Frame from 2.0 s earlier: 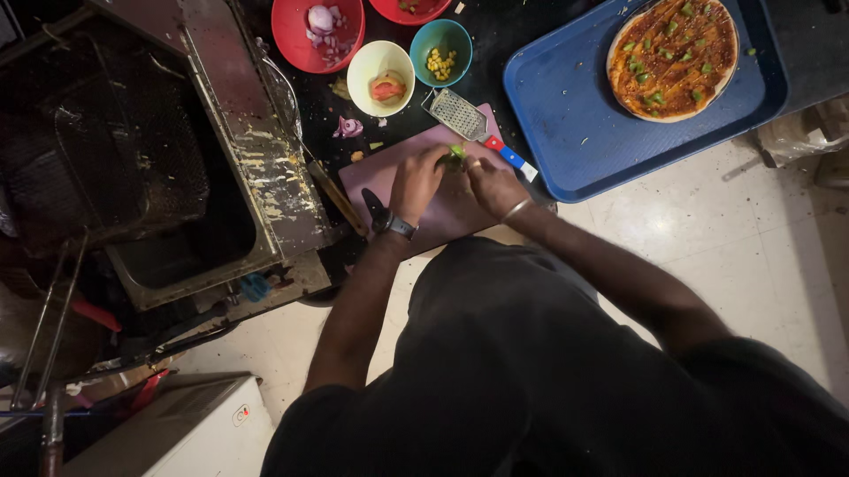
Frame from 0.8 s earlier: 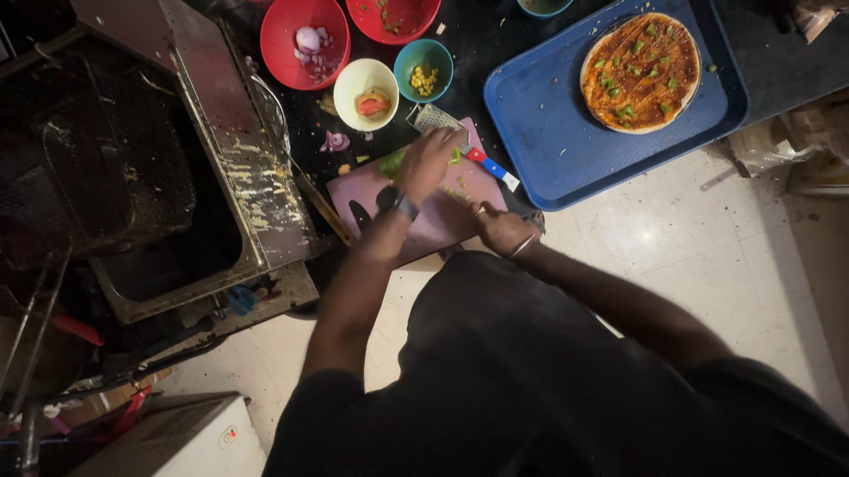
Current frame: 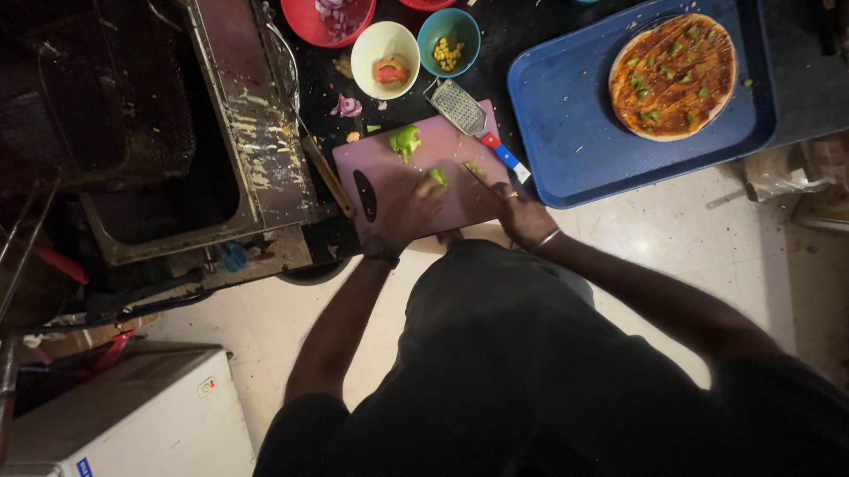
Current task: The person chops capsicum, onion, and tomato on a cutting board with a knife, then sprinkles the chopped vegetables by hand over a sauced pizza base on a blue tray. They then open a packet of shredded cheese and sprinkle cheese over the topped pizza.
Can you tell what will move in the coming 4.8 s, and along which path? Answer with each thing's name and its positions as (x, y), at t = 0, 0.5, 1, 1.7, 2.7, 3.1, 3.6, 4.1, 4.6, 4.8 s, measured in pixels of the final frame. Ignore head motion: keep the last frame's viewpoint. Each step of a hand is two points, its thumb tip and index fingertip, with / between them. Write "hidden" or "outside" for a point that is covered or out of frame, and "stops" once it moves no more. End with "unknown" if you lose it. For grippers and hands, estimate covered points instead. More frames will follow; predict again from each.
knife with red and blue handle: (488, 186) (469, 194) (476, 197) (461, 187) (457, 191) (469, 200) (491, 204) (494, 192) (484, 204) (483, 196)
cut green capsicum portion: (436, 176) (450, 174) (451, 173) (451, 170) (451, 172) (450, 174) (450, 174) (464, 175) (454, 181) (454, 180)
left hand: (429, 204)/(440, 189) (433, 190)/(450, 177) (439, 190)/(456, 175) (433, 191)/(449, 177) (431, 193)/(445, 181) (430, 191)/(446, 179) (446, 190)/(434, 165) (450, 199)/(460, 170) (454, 192)/(447, 174) (453, 191)/(450, 172)
right hand: (499, 208)/(497, 187) (482, 223)/(476, 196) (488, 222)/(485, 210) (474, 209)/(464, 193) (470, 217)/(462, 197) (480, 222)/(475, 209) (499, 223)/(494, 203) (504, 215)/(500, 195) (486, 225)/(482, 198) (487, 215)/(482, 192)

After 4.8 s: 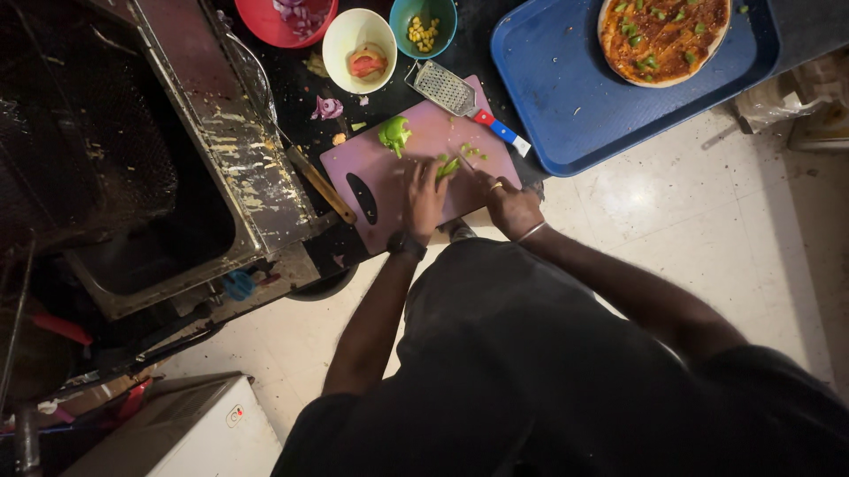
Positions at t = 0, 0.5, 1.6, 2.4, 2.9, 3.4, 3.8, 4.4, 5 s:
knife with red and blue handle: (480, 178) (473, 177) (477, 185) (479, 187) (464, 189) (469, 187) (464, 190) stops
right hand: (487, 196)/(479, 174) (486, 200)/(478, 176) (493, 209)/(484, 184) (496, 214)/(485, 192) (473, 212)/(472, 203) (485, 212)/(474, 185) (476, 214)/(473, 198) (483, 218)/(472, 190) (485, 218)/(471, 193)

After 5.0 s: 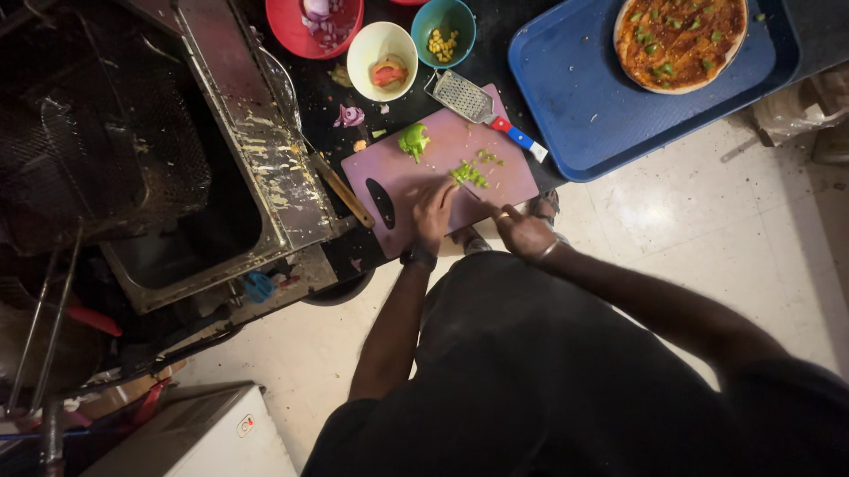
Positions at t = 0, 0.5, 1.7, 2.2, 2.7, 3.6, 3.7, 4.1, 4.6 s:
knife with red and blue handle: (482, 203) (475, 202) (567, 121) stops
cut green capsicum portion: (467, 175) (468, 176) (469, 174) (474, 174) (665, 73) (642, 25) (650, 38) (683, 8) (636, 36)
left hand: (453, 186)/(451, 180) (448, 189)/(452, 182) (447, 178)/(444, 172) (439, 177)/(438, 167) (529, 127)/(526, 117) (561, 86)/(537, 67) (564, 86)/(537, 71) (590, 68)/(569, 60) (598, 75)/(575, 72)
right hand: (501, 227)/(486, 202) (493, 225)/(486, 210) (475, 193)/(448, 173) (469, 187)/(456, 174) (656, 76)/(659, 66) (618, 37)/(611, 30) (632, 42)/(632, 40) (671, 13)/(673, 4) (624, 50)/(615, 32)

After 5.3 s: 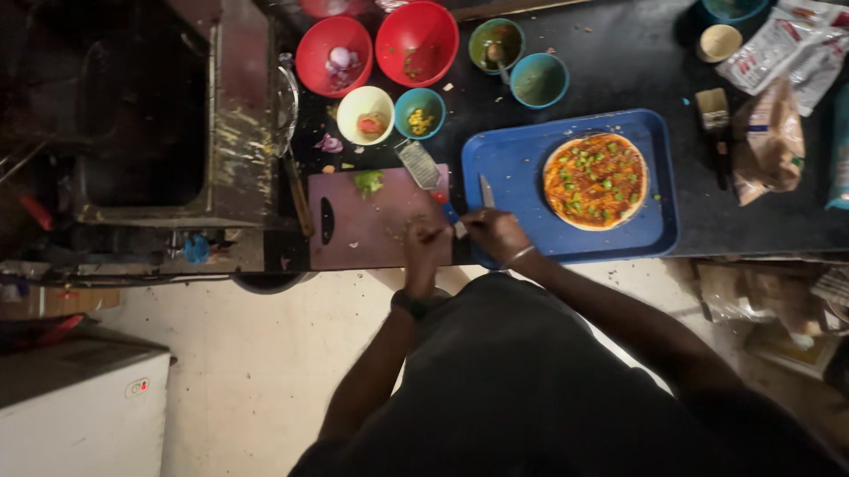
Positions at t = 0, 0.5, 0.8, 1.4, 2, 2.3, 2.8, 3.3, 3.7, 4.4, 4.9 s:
handful of yellow corn kernels: (421, 121) (421, 121) (421, 121) (420, 124) (416, 124) (434, 107) (414, 86) (598, 223) (648, 156) (595, 196) (615, 144)
left hand: (449, 230)/(437, 236) (411, 234)/(404, 224) (398, 243)/(395, 234) (390, 252)/(388, 244) (394, 252)/(393, 247) (398, 252)/(397, 245) (408, 248)/(405, 243) (408, 246)/(406, 241) (414, 239)/(411, 233) (405, 241)/(401, 237) (429, 234)/(429, 227)
right hand: (468, 230)/(463, 222) (432, 222)/(427, 213) (457, 153)/(453, 141) (412, 148)/(430, 131) (408, 121)/(428, 137) (442, 80)/(449, 110) (416, 64)/(418, 60) (590, 201)/(587, 197) (632, 144)/(632, 141) (589, 191)/(583, 188) (602, 142)/(602, 133)

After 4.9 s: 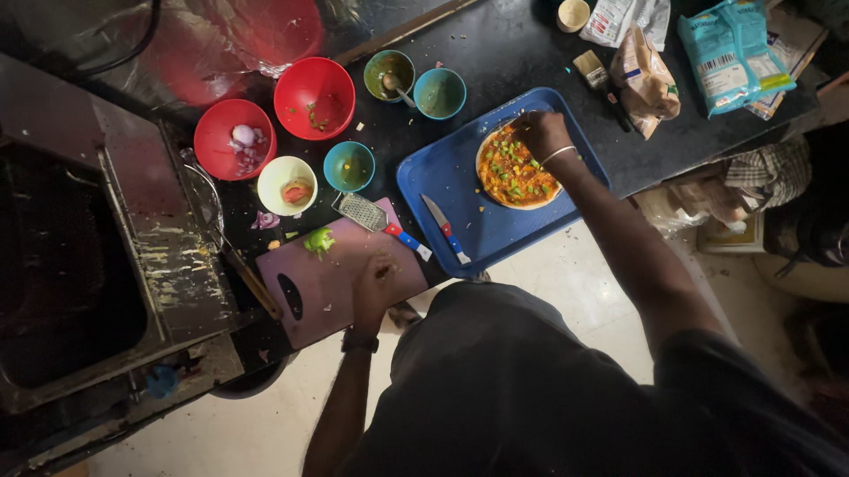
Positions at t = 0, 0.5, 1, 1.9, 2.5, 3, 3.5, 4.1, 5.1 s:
small diced capsicum bits: (385, 268) (385, 268) (385, 268) (385, 268) (385, 268) (385, 268) (385, 268) (424, 349) (318, 116)
red bowl with capsicum bits: (314, 98) (314, 98) (314, 98) (314, 98) (314, 98) (326, 99) (399, 357) (417, 345) (316, 105)
handful of yellow corn kernels: (525, 130) (520, 166) stops
left hand: (393, 269)/(390, 262) (379, 277)/(380, 267) (381, 277)/(379, 268) (373, 287)/(370, 278) (372, 280)/(364, 269) (374, 298)/(362, 287) (396, 387)/(391, 388) (410, 367)/(410, 369) (348, 353)/(339, 347)
right hand: (513, 129)/(510, 122) (544, 154)/(537, 137) (479, 218)/(466, 201) (524, 175)/(518, 171) (402, 263)/(394, 254) (361, 106)/(362, 91) (414, 313)/(404, 303) (444, 353)/(440, 353) (322, 142)/(324, 128)

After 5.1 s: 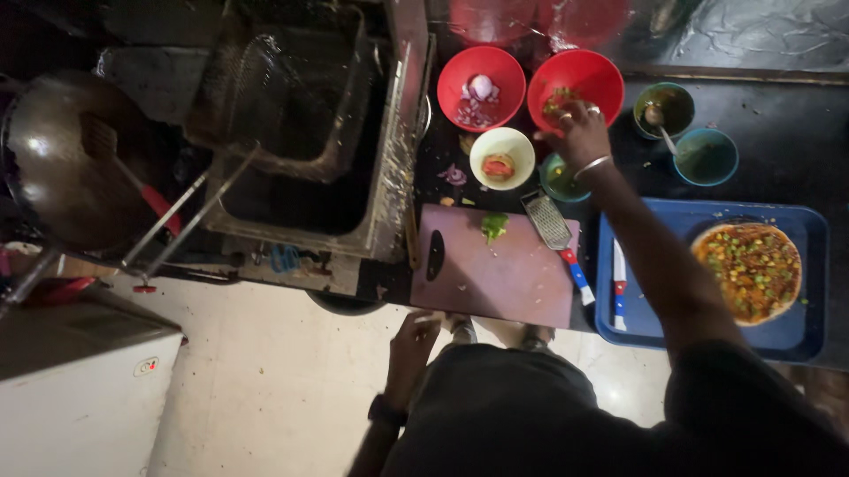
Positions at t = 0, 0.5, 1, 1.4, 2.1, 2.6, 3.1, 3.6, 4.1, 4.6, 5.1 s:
peeled red onion chunk: (482, 86) (486, 95) (457, 238) (440, 318) (433, 338) (461, 331) (491, 324) (524, 316) (531, 329) (526, 326) (539, 310)
handful of chopped red onion: (475, 110) (475, 110) (475, 110) (480, 110) (477, 110) (482, 99) (785, 252) (782, 253) (767, 226) (727, 227) (714, 240)
left hand: (437, 326)/(430, 314) (411, 342)/(406, 333) (415, 278)/(443, 268) (435, 294)/(450, 305) (429, 317)/(441, 326) (442, 316)/(446, 324) (477, 299)/(477, 303) (528, 296)/(524, 307) (527, 304)/(525, 316) (520, 304)/(519, 315) (540, 291)/(539, 298)
right hand: (537, 127)/(549, 114) (474, 89)/(474, 72) (494, 164)/(483, 155) (478, 108)/(477, 90) (441, 126)/(441, 114) (469, 93)/(462, 77) (809, 211)/(782, 234) (779, 221)/(773, 228) (747, 195)/(748, 210) (707, 206)/(709, 203) (687, 226)/(690, 220)

